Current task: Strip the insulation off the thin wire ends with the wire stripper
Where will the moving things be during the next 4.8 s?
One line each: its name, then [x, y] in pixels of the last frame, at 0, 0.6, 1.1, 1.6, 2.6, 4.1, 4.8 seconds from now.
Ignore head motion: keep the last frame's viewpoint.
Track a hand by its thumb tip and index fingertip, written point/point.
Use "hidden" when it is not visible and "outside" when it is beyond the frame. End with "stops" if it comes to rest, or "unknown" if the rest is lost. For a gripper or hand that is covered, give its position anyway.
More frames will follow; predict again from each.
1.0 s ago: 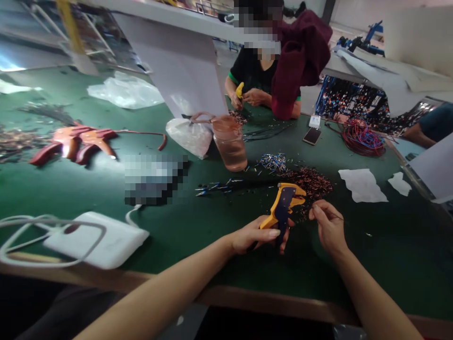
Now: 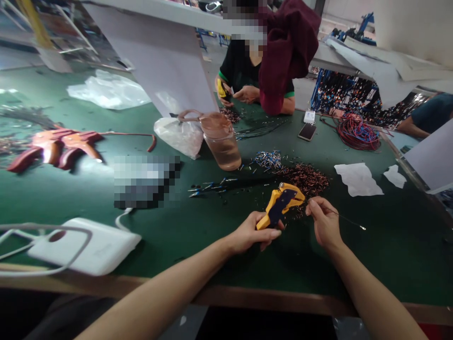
yellow and navy wire stripper: [278, 208] [273, 200] [278, 204] [279, 208] [279, 208] [276, 206] [280, 214]
thin black wire: [334, 212] [323, 221] [339, 224] [335, 232] [333, 222] [332, 232] [330, 205]
left hand: [281, 235]/[281, 231] [276, 231]/[287, 213] [279, 237]/[288, 219] [280, 239]/[287, 223] [284, 238]/[278, 231] [282, 234]/[275, 232] [277, 247]/[288, 232]
right hand: [309, 200]/[309, 208] [295, 211]/[294, 218] [305, 207]/[300, 211] [297, 214]/[292, 219] [299, 213]/[295, 219] [298, 215]/[295, 221] [311, 202]/[308, 208]

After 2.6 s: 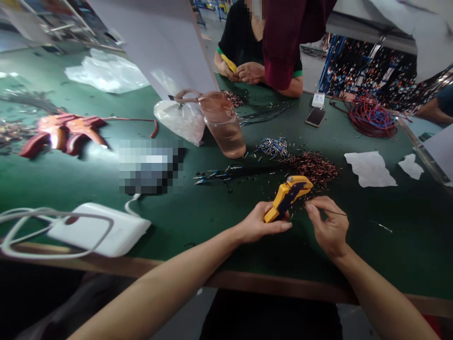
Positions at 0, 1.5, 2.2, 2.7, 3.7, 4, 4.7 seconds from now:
thin black wire: [345, 214] [345, 225] [341, 196] [339, 196] [324, 199] hidden hidden
left hand: [292, 229]/[286, 221] [290, 224]/[282, 222] [285, 238]/[296, 222] [291, 234]/[287, 231] [291, 233]/[300, 206] [296, 239]/[299, 218] [295, 225]/[297, 198]
right hand: [308, 204]/[304, 210] [307, 206]/[303, 212] [321, 192]/[317, 198] [320, 193]/[315, 200] [299, 197]/[298, 204] [297, 203]/[300, 208] [273, 227]/[294, 191]

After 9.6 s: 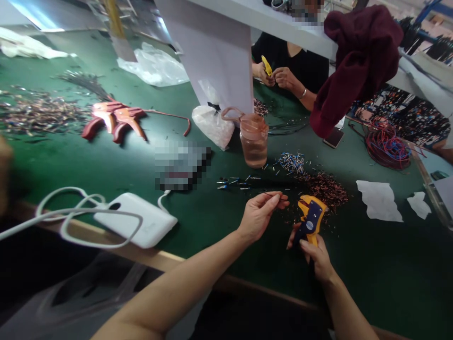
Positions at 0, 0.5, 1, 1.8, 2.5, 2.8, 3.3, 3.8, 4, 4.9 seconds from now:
yellow and navy wire stripper: [310, 225] [310, 232] [312, 235] [314, 224] [314, 224] [313, 225] [315, 227] [319, 225] [315, 223] [308, 228]
thin black wire: [271, 194] [267, 191] [268, 191] [262, 190] [278, 207] [276, 204] [278, 207] [273, 196] [267, 187] [270, 190]
left hand: [281, 198]/[279, 196] [281, 191]/[278, 191] [281, 192]/[278, 192] [277, 192]/[275, 189] [293, 213]/[293, 209] [291, 211]/[291, 207] [294, 215]/[294, 212] [286, 201]/[286, 199] [275, 189]/[276, 187] [283, 195]/[281, 191]
right hand: [300, 243]/[294, 229] [302, 252]/[291, 238] [300, 249]/[295, 249] [303, 242]/[297, 230] [302, 239]/[298, 228] [300, 241]/[297, 229] [301, 238]/[298, 236] [308, 237]/[301, 235] [310, 236]/[300, 235] [305, 245]/[292, 241]

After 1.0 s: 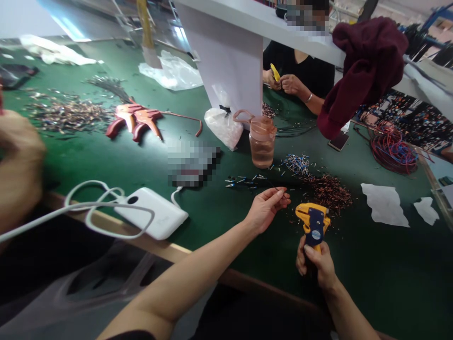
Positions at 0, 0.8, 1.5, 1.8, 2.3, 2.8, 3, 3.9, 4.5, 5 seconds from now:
yellow and navy wire stripper: [316, 234] [318, 224] [319, 224] [317, 225] [319, 227] [323, 225] [319, 223] [312, 227] stops
thin black wire: [275, 190] [269, 188] [283, 205] [282, 203] [284, 205] [279, 195] [273, 186] [277, 189] [279, 192] [279, 193]
left hand: [287, 191]/[284, 192] [283, 191]/[281, 189] [298, 211]/[298, 209] [296, 209]/[296, 206] [299, 213]/[299, 211] [292, 199]/[292, 198] [282, 187]/[282, 186] [289, 194]/[287, 191] [292, 198]/[290, 195] [290, 197]/[288, 195]
right hand: [304, 248]/[299, 248] [307, 241]/[302, 229] [306, 238]/[302, 228] [305, 240]/[301, 229] [305, 237]/[302, 235] [312, 236]/[305, 234] [314, 235]/[304, 234] [310, 244]/[296, 240] [305, 242]/[302, 247] [306, 245]/[298, 243]

